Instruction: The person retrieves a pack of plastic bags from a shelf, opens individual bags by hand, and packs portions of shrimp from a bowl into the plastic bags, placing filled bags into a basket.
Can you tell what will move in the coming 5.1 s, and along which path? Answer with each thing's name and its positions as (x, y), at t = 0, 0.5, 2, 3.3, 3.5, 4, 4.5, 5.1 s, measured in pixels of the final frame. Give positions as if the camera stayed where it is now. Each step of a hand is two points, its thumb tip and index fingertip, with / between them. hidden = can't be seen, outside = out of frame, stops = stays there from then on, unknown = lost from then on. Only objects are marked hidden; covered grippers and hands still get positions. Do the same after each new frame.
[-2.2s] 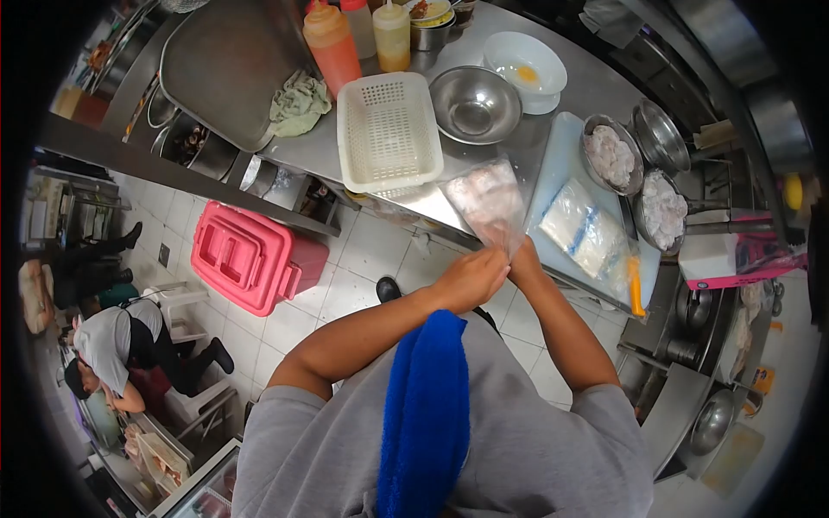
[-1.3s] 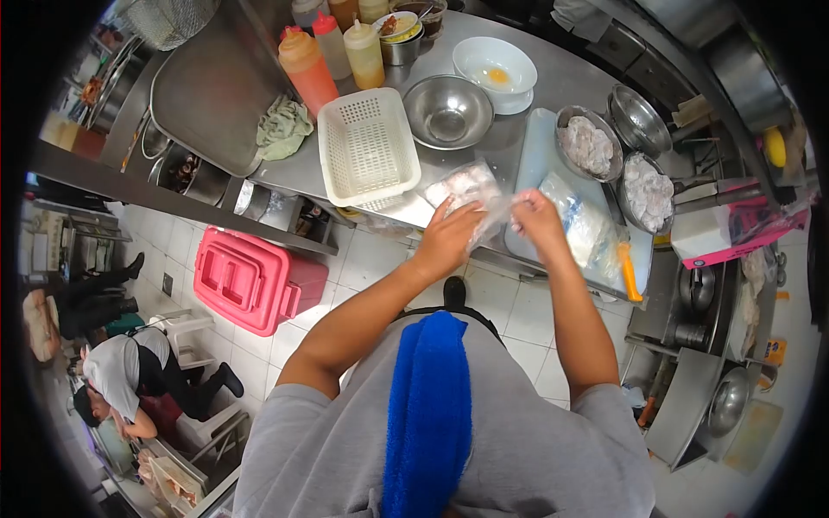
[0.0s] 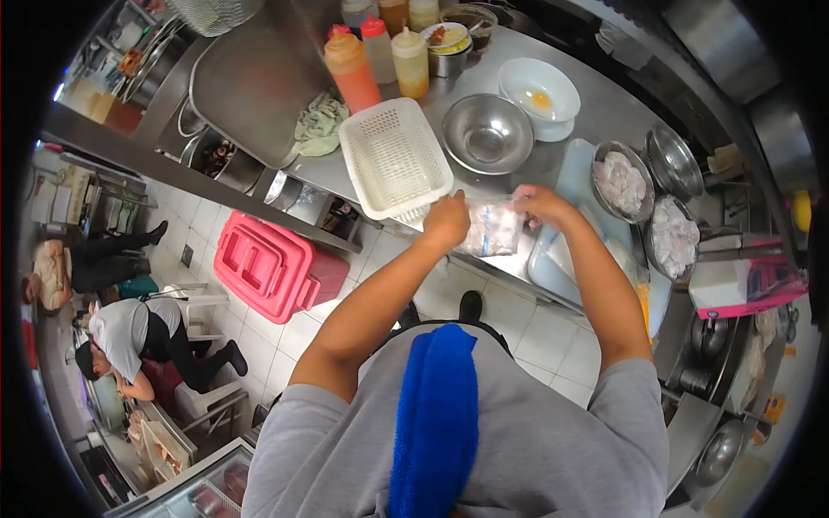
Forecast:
clear plastic bag filled with shrimp: (492, 228) (494, 247) (450, 256) (380, 137) (373, 137) (377, 149) (384, 151) (384, 151)
pack of plastic bags: (570, 255) (570, 255) (570, 255) (570, 255) (570, 255) (570, 255) (570, 255) (602, 267)
left hand: (463, 208)/(456, 199) (465, 213)/(465, 217) (418, 240)/(451, 239) (376, 151)/(377, 143) (366, 161)/(364, 146) (405, 211)/(398, 206) (418, 224)/(422, 214) (542, 297)/(544, 290)
right hand: (511, 209)/(512, 206) (521, 221)/(518, 222) (451, 294)/(449, 277) (393, 152)/(395, 129) (394, 166)/(386, 144) (395, 157)/(384, 139) (498, 194)/(500, 166) (636, 301)/(624, 295)

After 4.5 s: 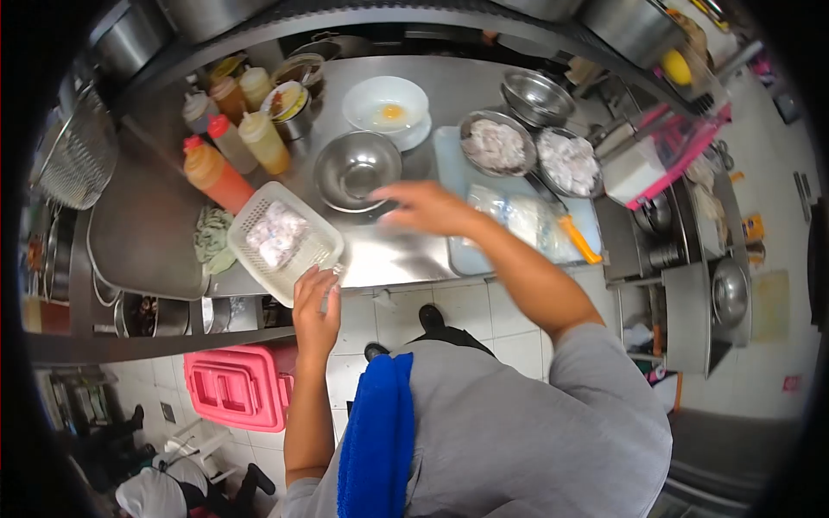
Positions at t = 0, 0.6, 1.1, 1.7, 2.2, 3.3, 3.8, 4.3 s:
clear plastic bag with blue print: hidden hidden hidden hidden hidden (587, 216) (656, 191) (590, 213)
pack of plastic bags: (512, 218) (508, 226) (511, 225) (514, 222) (513, 224) (510, 210) (542, 223) (559, 237)
left hand: (337, 287)/(336, 277) (476, 285)/(475, 278) (502, 264)/(495, 257) (507, 251)/(501, 246) (504, 251)/(497, 245) (544, 237)/(537, 223) (588, 244)/(571, 201) (548, 205)/(547, 202)
right hand: (387, 225)/(377, 199) (564, 235)/(550, 237) (548, 238)/(538, 227) (540, 228)/(530, 220) (546, 230)/(543, 228) (611, 202)/(608, 199) (662, 178)/(666, 169) (627, 160)/(615, 143)

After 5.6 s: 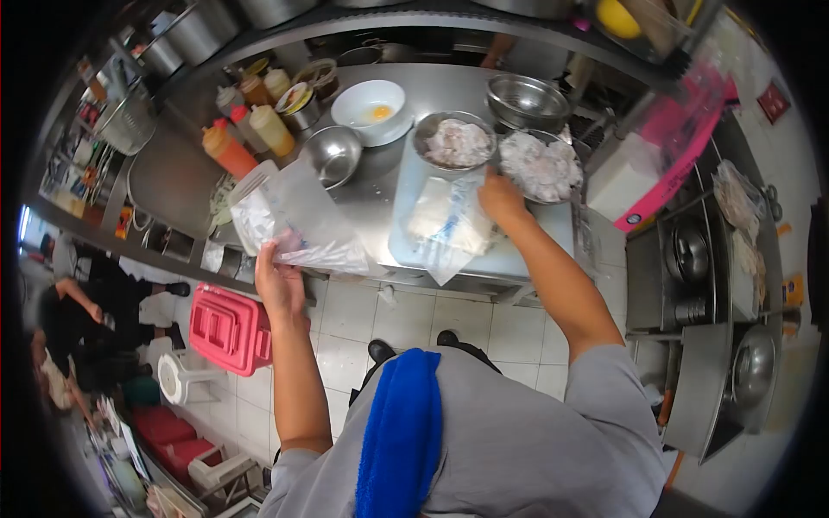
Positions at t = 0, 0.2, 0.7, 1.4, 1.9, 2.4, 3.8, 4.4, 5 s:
clear plastic bag with blue print: (308, 218) (323, 246) (356, 255) (326, 263) (312, 256) (317, 248) stops
left hand: (269, 244)/(278, 236) (282, 248)/(290, 244) (329, 249)/(335, 246) (311, 263)/(313, 254) (299, 255)/(301, 254) (297, 249)/(300, 250) (307, 253)/(310, 253) (307, 255)/(314, 256) (300, 267)/(302, 266)
right hand: (486, 185)/(491, 174) (477, 172)/(488, 145) (370, 223)/(374, 224) (319, 252)/(327, 254) (310, 256)/(314, 255) (320, 224)/(323, 225) (312, 242)/(316, 246) (312, 239)/(321, 246) (332, 231)/(338, 230)

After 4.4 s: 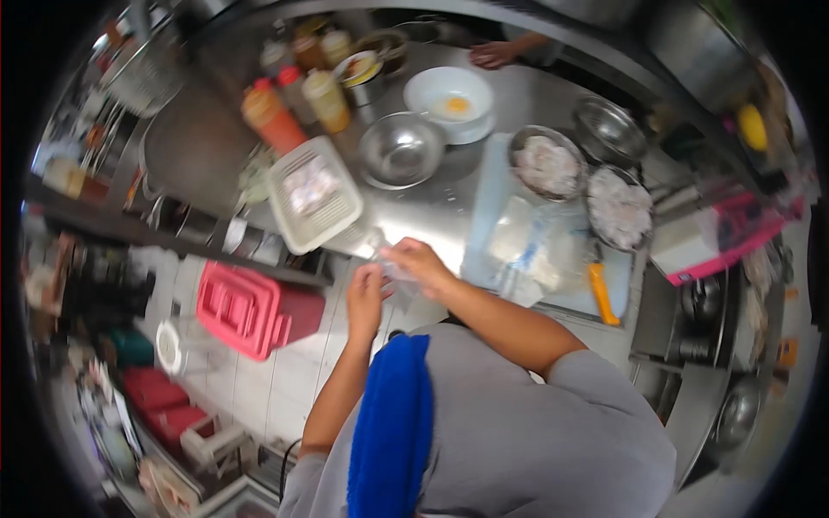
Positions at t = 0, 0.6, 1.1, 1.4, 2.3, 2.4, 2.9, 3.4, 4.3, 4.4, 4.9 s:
clear plastic bag with blue print: (392, 269) (389, 265) (367, 279) (373, 273) (360, 280) (364, 281) (366, 281) (377, 278) (401, 250) (399, 256) (387, 248)
empty steel mixing bowl: (402, 150) (402, 150) (402, 150) (402, 150) (402, 150) (402, 150) (354, 139) hidden hidden hidden hidden
left hand: (377, 269)/(383, 269) (360, 277)/(362, 275) (353, 277)/(356, 266) (335, 272)/(343, 265) (335, 292)/(341, 287) (339, 292)/(344, 287) (339, 292)/(346, 286) (347, 284)/(354, 277) (378, 252)/(383, 246) (366, 251)/(374, 245) (361, 246)/(351, 241)
right hand: (384, 251)/(389, 257) (407, 244)/(412, 243) (365, 273)/(366, 261) (396, 255)/(395, 247) (416, 206)/(422, 166) (416, 201)/(420, 168) (458, 190)/(457, 153) unknown

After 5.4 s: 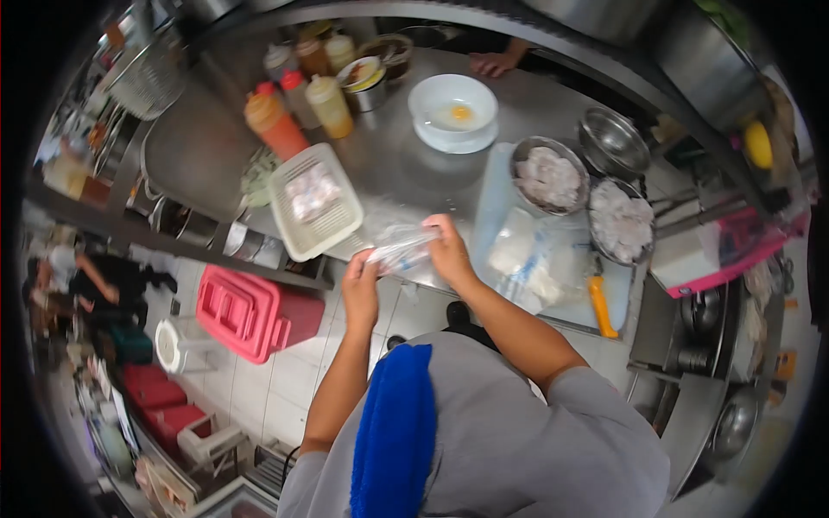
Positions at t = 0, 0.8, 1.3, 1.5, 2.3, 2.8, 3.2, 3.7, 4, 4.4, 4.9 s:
clear plastic bag with blue print: (404, 247) (416, 256) (412, 257) (411, 257) (423, 248) (415, 247) (407, 232) (408, 240) stops
portion of raw shrimp: hidden hidden hidden hidden (508, 194) (426, 251) (407, 226) (407, 235) (408, 237) (409, 223) (409, 223)
left hand: (375, 260)/(379, 251) (390, 262)/(392, 257) (385, 265)/(389, 260) (382, 264)/(387, 259) (391, 244)/(394, 240) (415, 260)/(417, 243) (418, 269)/(424, 251) (391, 255)/(402, 266) (407, 263)/(413, 264) (397, 264)/(401, 264) (389, 263)/(400, 269)
right hand: (436, 236)/(436, 221) (532, 192)/(524, 179) (536, 194)/(524, 178) (538, 181)/(529, 161) (520, 186)/(504, 183) (433, 243)/(427, 240) (415, 228)/(405, 221) (416, 252)/(419, 233) (424, 263)/(420, 251) (419, 260)/(421, 258) (564, 166)/(570, 158)

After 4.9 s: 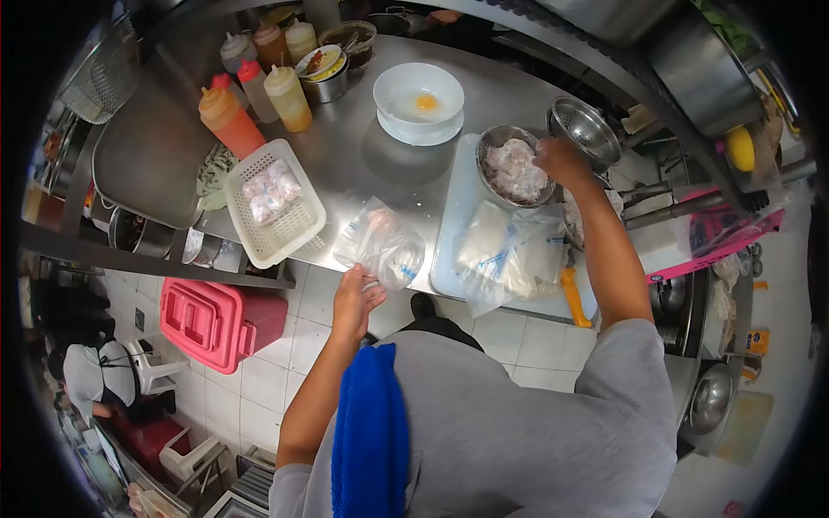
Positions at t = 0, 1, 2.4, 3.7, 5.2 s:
clear plastic bag with blue print: (381, 243) (380, 248) (383, 242) (387, 244) (397, 233)
portion of raw shrimp: hidden hidden (458, 243) (369, 241) (380, 217)
left hand: (357, 265)/(368, 271) (358, 273)/(368, 277) (389, 280)/(374, 275) (360, 270)/(367, 275) (365, 267)/(378, 275)
right hand: (536, 159)/(543, 150) (524, 172)/(540, 165) (470, 234)/(449, 230) (387, 268)/(388, 265) (538, 168)/(537, 160)

